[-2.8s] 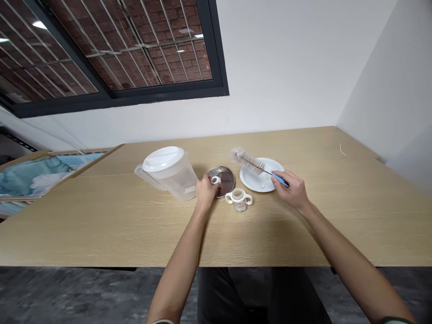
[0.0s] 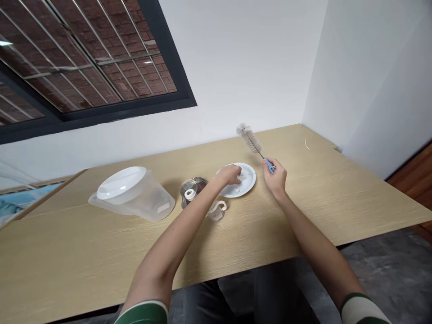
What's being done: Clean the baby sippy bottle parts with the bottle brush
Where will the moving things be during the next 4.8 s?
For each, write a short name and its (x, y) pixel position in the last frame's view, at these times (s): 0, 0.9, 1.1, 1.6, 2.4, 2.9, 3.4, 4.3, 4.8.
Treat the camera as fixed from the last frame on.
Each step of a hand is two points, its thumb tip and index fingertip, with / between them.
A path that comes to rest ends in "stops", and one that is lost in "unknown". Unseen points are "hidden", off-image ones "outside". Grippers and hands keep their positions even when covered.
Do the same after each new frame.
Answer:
bottle brush with blue handle: (257, 150) (226, 179) (227, 176) (226, 178) (225, 179) (225, 179) (225, 176) (223, 180) (221, 182)
left hand: (238, 182)/(239, 176) (199, 182)/(196, 181) (198, 184)/(195, 182) (200, 186)/(196, 182) (195, 188)/(194, 181) (195, 188)/(193, 181) (193, 185)/(192, 183) (185, 183)/(188, 183) (189, 183)/(193, 184)
right hand: (264, 161)/(263, 161) (240, 186)/(237, 182) (242, 184)/(239, 180) (240, 187)/(237, 181) stops

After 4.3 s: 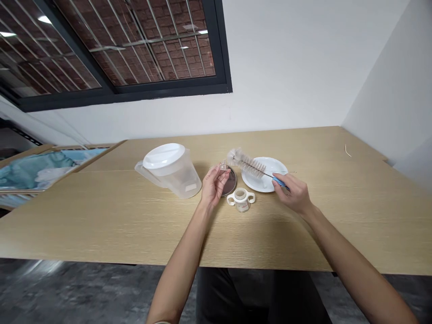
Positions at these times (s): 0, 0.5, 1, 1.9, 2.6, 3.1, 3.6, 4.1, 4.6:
left hand: (219, 167)/(221, 167) (223, 168)/(225, 170) (227, 171)/(222, 165) (228, 175)/(221, 169) (229, 175)/(224, 170) (229, 172)/(222, 165) stops

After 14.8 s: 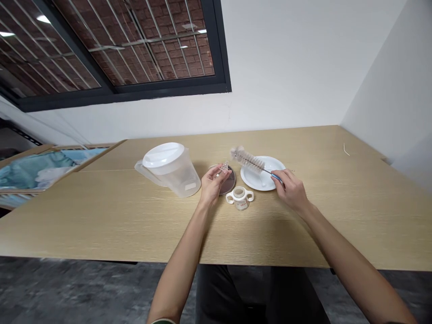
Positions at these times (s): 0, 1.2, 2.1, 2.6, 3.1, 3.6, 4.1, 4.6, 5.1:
bottle brush with blue handle: (259, 167) (261, 165) (260, 167) (258, 167) (256, 169) (257, 170) (260, 169) (259, 166) (251, 172)

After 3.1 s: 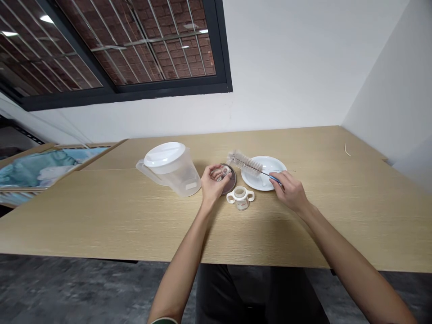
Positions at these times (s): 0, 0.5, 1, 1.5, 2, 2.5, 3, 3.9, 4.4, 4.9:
left hand: (231, 174)/(220, 167) (232, 175)/(218, 166) (230, 173)/(218, 166) (225, 169)/(224, 164) (224, 168)/(224, 173) (226, 169)/(225, 174) (225, 172)/(226, 171) (222, 173)/(225, 170) (221, 171)/(222, 168) (220, 166)/(222, 168)

